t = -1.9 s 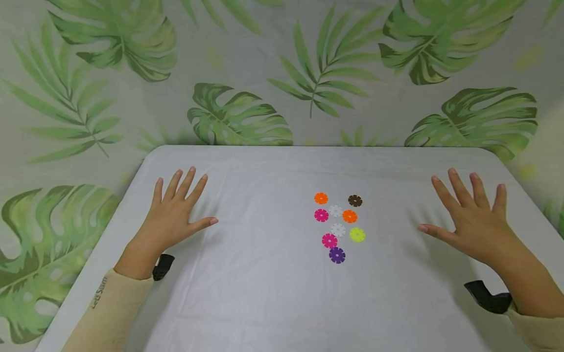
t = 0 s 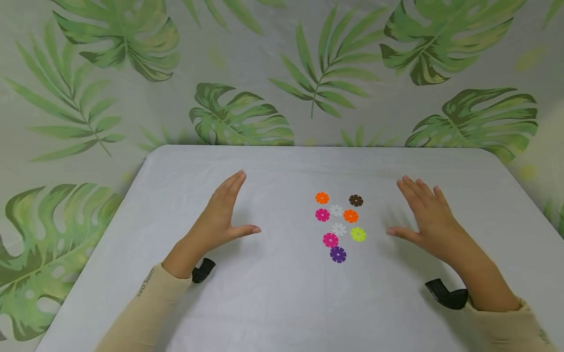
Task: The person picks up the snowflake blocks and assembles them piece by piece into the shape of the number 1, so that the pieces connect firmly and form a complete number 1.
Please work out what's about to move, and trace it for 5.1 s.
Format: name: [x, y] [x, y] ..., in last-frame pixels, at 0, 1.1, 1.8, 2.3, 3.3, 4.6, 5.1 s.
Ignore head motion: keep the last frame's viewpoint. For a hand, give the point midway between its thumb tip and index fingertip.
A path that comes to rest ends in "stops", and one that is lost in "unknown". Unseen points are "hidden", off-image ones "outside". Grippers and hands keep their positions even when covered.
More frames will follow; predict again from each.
pink snowflake block: [323, 215] [323, 215] [323, 215] [323, 215] [321, 212] [318, 186] [317, 185]
yellow snowflake block: [359, 235] [359, 235] [359, 235] [358, 233] [359, 232] [346, 183] [336, 179]
left hand: [256, 202] [302, 208] [315, 213] [322, 211] [326, 209] [323, 186] [323, 185]
right hand: [395, 207] [366, 225] [360, 233] [359, 233] [360, 232] [349, 185] [341, 181]

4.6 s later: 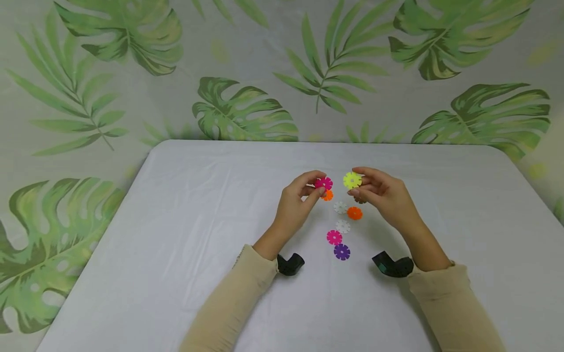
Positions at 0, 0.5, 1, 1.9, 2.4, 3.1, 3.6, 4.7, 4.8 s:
pink snowflake block: [323, 183] [322, 182] [323, 185] [323, 186] [321, 188] [312, 191] [309, 189] stops
yellow snowflake block: [352, 181] [342, 176] [340, 182] [337, 186] [335, 186] [326, 188] [324, 186] stops
right hand: [355, 182] [347, 178] [345, 184] [341, 188] [342, 186] [340, 188] [355, 190] [359, 209] [358, 210]

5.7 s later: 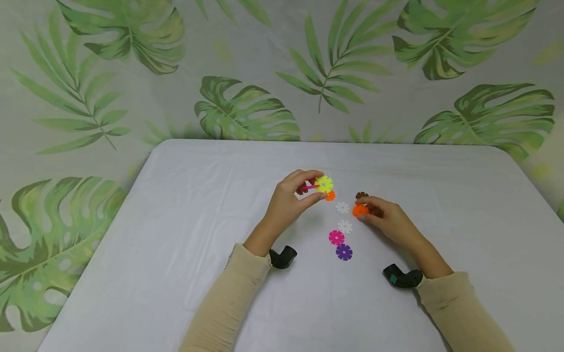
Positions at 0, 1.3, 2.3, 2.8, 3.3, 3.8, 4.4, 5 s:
orange snowflake block: [360, 210] [351, 178] [343, 185] [343, 187] [343, 187] [341, 186] [334, 191] [330, 191]
right hand: [360, 210] [353, 177] [346, 186] [349, 188] [346, 188] [348, 187] [343, 189] [343, 186]

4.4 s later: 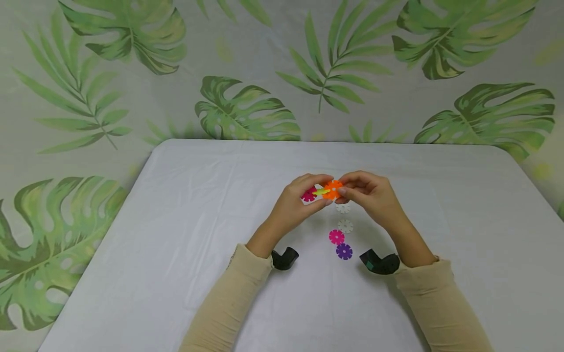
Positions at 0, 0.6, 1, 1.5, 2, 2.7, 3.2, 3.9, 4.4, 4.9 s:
white snowflake block: [345, 226] [345, 226] [345, 226] [345, 226] [345, 226] [348, 226] [350, 221] [360, 190] [352, 181] [344, 181]
right hand: [342, 188] [342, 186] [355, 191] [358, 209] [350, 221] [348, 226] [349, 220] [359, 188] [353, 181] [348, 184]

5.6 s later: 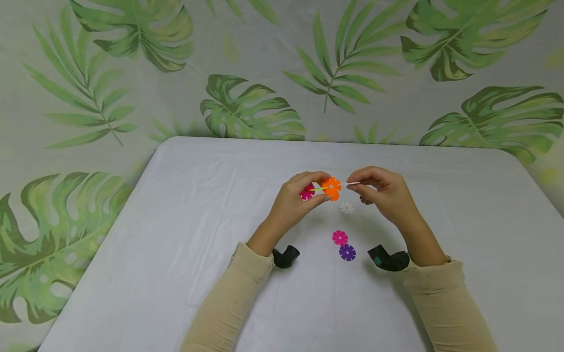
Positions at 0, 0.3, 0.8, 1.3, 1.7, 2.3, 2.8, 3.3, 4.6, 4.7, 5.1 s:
yellow snowflake block: [319, 189] [320, 190] [320, 191] [320, 192] [319, 189] [318, 188] [312, 195] [309, 196] [304, 194] stops
orange snowflake block: [331, 187] [332, 188] [334, 189] [334, 191] [332, 189] [332, 188] [324, 194] [322, 195] [317, 191] stops
white snowflake block: [351, 184] [350, 185] [350, 188] [348, 190] [346, 186] [344, 186] [335, 190] [332, 191] [329, 186] stops
right hand: [355, 185] [353, 186] [354, 189] [352, 189] [350, 189] [351, 183] [343, 186] [344, 185] [374, 188] [374, 190] [371, 194]

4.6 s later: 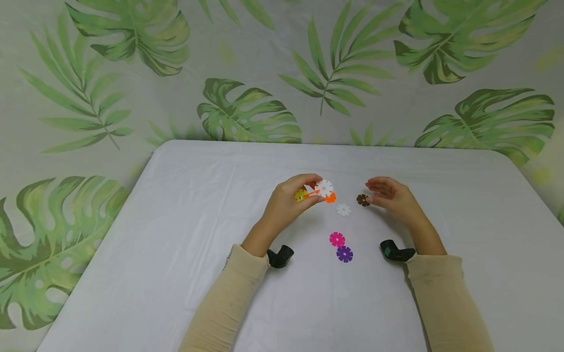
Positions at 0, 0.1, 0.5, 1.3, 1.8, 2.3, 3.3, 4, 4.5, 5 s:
brown snowflake block: [363, 199] [363, 199] [363, 199] [370, 195] [368, 186] [361, 179] [344, 187] [343, 191] stops
right hand: [370, 190] [370, 192] [367, 195] [368, 194] [370, 183] [366, 179] [349, 189] [349, 194] stops

